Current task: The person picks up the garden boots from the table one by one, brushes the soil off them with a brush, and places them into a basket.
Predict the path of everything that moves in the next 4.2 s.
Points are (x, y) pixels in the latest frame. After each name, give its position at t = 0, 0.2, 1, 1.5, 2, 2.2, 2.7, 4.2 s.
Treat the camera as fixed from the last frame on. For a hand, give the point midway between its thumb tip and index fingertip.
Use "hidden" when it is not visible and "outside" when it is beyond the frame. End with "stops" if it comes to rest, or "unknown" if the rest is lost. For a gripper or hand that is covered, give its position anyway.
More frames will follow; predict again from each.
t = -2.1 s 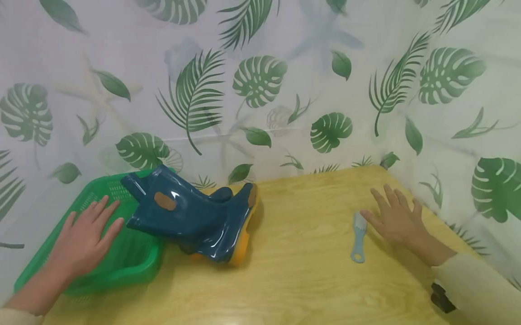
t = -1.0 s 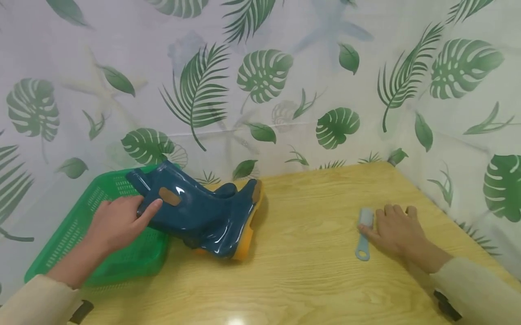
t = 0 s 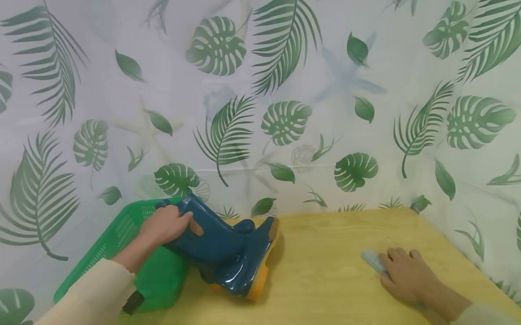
dark blue rubber boot with yellow sole: (223, 247) (223, 248) (254, 250) (279, 272) (267, 276) (255, 272) (244, 265) (241, 261)
light blue scrub brush: (378, 265) (378, 264) (371, 278) (377, 283) (377, 277) (372, 265) (359, 250) (314, 253)
brown soil clump: (274, 229) (273, 229) (295, 243) (344, 299) (329, 277) (316, 266) (302, 251) hidden
brown soil clump: (195, 227) (201, 224) (245, 219) (261, 238) (244, 236) (234, 234) (224, 234) (221, 234)
left hand: (199, 217) (206, 207) (251, 203) (270, 215) (252, 214) (243, 213) (232, 215) (297, 269)
right hand: (377, 258) (377, 254) (373, 270) (375, 275) (376, 275) (374, 265) (360, 245) (319, 246)

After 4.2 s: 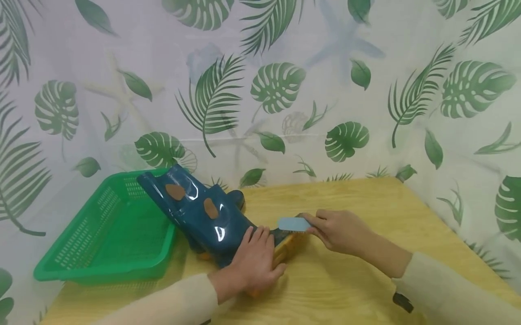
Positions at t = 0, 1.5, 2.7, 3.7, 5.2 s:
light blue scrub brush: (304, 226) (298, 228) (329, 213) (325, 226) (295, 228)
right hand: (309, 219) (304, 222) (335, 215) (331, 221) (302, 219)

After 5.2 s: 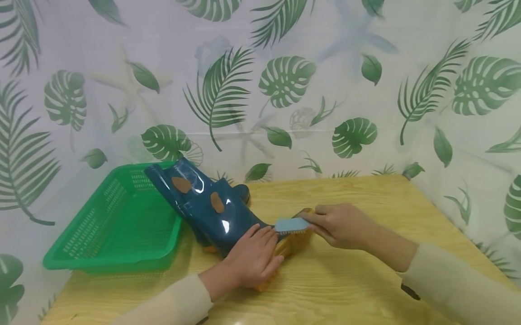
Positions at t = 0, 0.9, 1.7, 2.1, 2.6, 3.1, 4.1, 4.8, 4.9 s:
light blue scrub brush: (302, 224) (303, 221) (303, 217) (306, 214) (298, 218) (291, 219) (299, 219) (303, 212) (299, 216)

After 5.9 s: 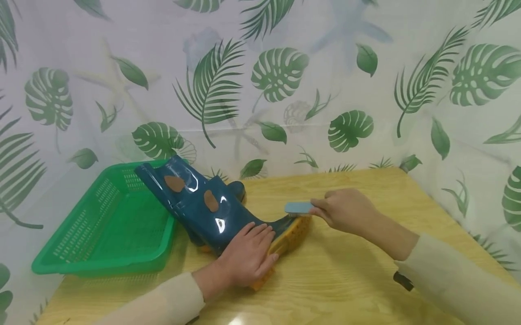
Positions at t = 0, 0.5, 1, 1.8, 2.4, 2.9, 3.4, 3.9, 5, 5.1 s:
light blue scrub brush: (309, 208) (296, 211) (311, 202) (309, 203) (314, 195) (312, 199) (313, 199) (314, 199) (327, 190) (328, 190)
brown soil clump: hidden hidden (299, 209) (300, 207) (300, 205) (302, 206) (302, 206) hidden (328, 202) hidden
right hand: (315, 206) (307, 207) (316, 201) (315, 201) (319, 196) (316, 199) (320, 199) (322, 196) (332, 191) (333, 191)

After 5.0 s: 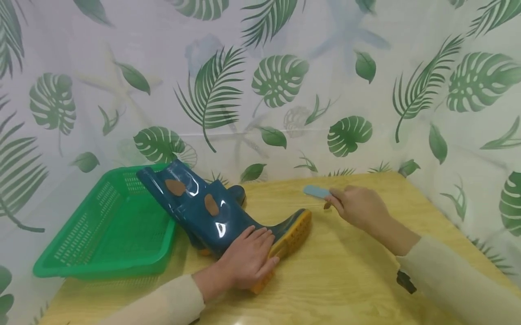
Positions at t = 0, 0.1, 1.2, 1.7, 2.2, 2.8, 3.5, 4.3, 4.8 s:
dark blue rubber boot with yellow sole: (231, 229) (231, 229) (235, 234) (238, 234) (254, 238) (272, 246) (265, 249) (265, 251) (267, 253)
light blue scrub brush: (326, 194) (327, 194) (345, 190) (337, 197) (328, 192) (322, 184) (265, 195) (263, 203) (264, 204)
brown soil clump: (327, 206) hidden hidden hidden hidden hidden (372, 203) stops
brown soil clump: (212, 205) (212, 205) (212, 204) (214, 203) (240, 199) (260, 203) (245, 209) (244, 216) (245, 218)
left hand: (283, 239) (284, 239) (211, 187) (215, 192) (240, 186) (258, 189) (247, 191) (242, 197) (244, 199)
right hand: (331, 194) (332, 195) (348, 189) (341, 195) (332, 190) (326, 186) (275, 194) (273, 200) (274, 201)

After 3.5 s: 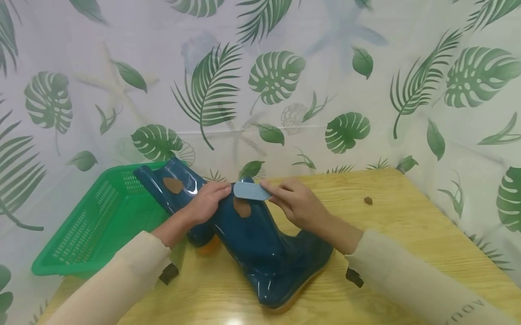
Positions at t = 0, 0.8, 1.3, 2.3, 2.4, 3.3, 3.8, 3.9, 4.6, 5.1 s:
light blue scrub brush: (262, 192) (260, 200) (261, 201) (261, 200) (262, 206) (260, 205) (260, 207) (260, 210) (264, 234) (274, 253)
brown soil clump: (242, 207) (241, 213) (242, 215) (243, 215) (243, 219) (244, 221) (246, 221) (246, 223) (289, 261) (371, 257)
left hand: (244, 188) (239, 194) (241, 196) (240, 197) (240, 198) (240, 203) (241, 200) (241, 199) (239, 203) (236, 200)
right hand: (272, 191) (270, 197) (271, 198) (273, 197) (272, 203) (272, 203) (273, 204) (273, 205) (276, 220) (284, 244)

